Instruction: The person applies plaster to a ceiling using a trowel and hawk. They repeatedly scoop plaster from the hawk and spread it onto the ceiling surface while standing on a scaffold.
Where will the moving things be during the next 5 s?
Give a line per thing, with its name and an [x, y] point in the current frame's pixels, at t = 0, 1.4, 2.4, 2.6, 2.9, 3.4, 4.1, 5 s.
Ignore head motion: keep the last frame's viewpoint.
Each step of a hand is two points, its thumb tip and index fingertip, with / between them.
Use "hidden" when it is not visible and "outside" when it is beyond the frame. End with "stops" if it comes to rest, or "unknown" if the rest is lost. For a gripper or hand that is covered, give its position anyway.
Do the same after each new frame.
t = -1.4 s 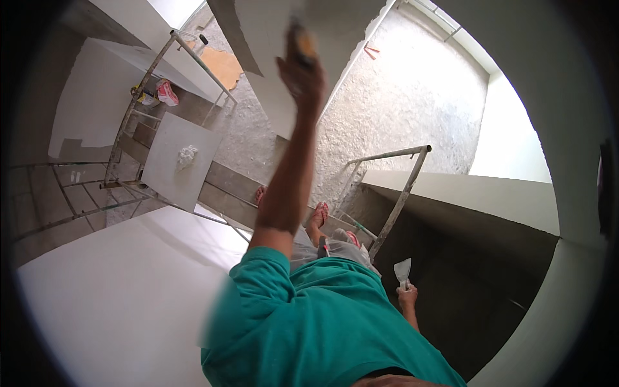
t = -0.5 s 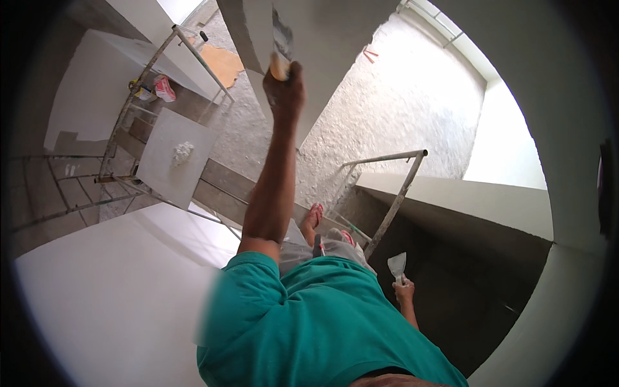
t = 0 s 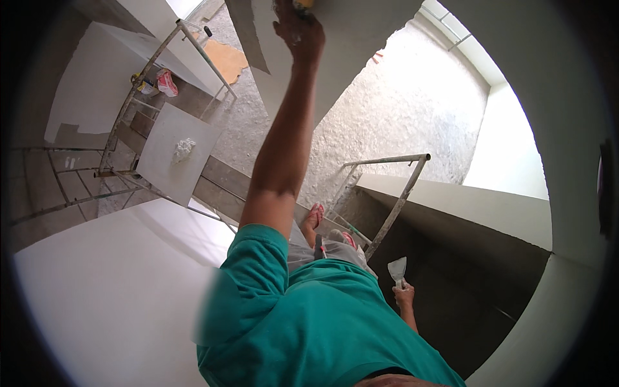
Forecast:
wide plastering blade with yellow-black handle: [303, 5] outside [365, 32] [387, 71] [279, 75] [277, 87] [286, 96] [282, 32]
small metal putty knife: [398, 272] [396, 271] [396, 271] [395, 269] [391, 266] [374, 271] [362, 293] [371, 266]
left hand: [305, 14]/outside [304, 5]/outside [370, 53]/[352, 24] [388, 94]/[378, 61] [276, 74]/[274, 68] [274, 83]/[275, 84] [284, 93]/[285, 96] [282, 22]/[283, 26]
right hand: [395, 288]/[403, 277] [391, 290]/[399, 281] [394, 288]/[400, 278] [394, 287]/[400, 276] [390, 283]/[396, 273] [370, 289]/[377, 279] [358, 309]/[361, 306] [368, 284]/[372, 276]

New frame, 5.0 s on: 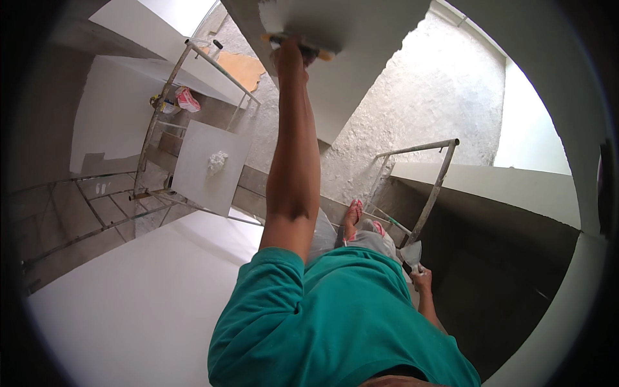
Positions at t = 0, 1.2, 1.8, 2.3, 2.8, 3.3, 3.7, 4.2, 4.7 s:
wide plastering blade with yellow-black handle: [300, 45] [211, 195] [193, 176] [195, 175] [202, 180] [218, 184] [221, 176] [215, 182] [216, 186]
small metal putty knife: [413, 256] [352, 204] [296, 210] [284, 195] [226, 159] [251, 152] [273, 144] [283, 138] [280, 142]
left hand: [298, 35]/[300, 38] [206, 203]/[206, 193] [190, 189]/[189, 178] [195, 183]/[193, 178] [209, 179]/[205, 169] [220, 190]/[219, 181] [224, 179]/[223, 172] [217, 188]/[215, 181] [216, 190]/[215, 186]
right hand: [411, 275]/[414, 266] [351, 225]/[357, 218] [301, 232]/[306, 227] [286, 210]/[293, 202] [234, 166]/[236, 158] [254, 160]/[254, 154] [276, 152]/[275, 148] [286, 148]/[288, 146] [284, 149]/[284, 147]

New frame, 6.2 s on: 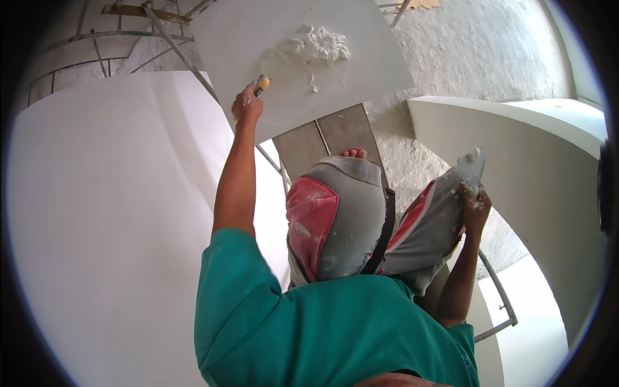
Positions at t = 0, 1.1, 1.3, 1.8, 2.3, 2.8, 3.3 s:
wide plastering blade with yellow-black handle: [258, 88] [303, 109] [266, 88] [276, 84] [301, 75] [383, 86] [285, 64]
small metal putty knife: [472, 170] [472, 173] [474, 173] [474, 173] [410, 110] [426, 91] [454, 91]
left hand: [256, 95]/[258, 86] [307, 120]/[314, 102] [262, 98]/[265, 91] [271, 93]/[272, 87] [299, 90]/[290, 65] [359, 111]/[400, 88] [287, 78]/[286, 54]
right hand: [464, 188]/[468, 181] [465, 189]/[468, 184] [465, 191]/[467, 185] [465, 189]/[468, 185] [413, 135]/[417, 124] [434, 128]/[438, 108] [452, 129]/[460, 115]

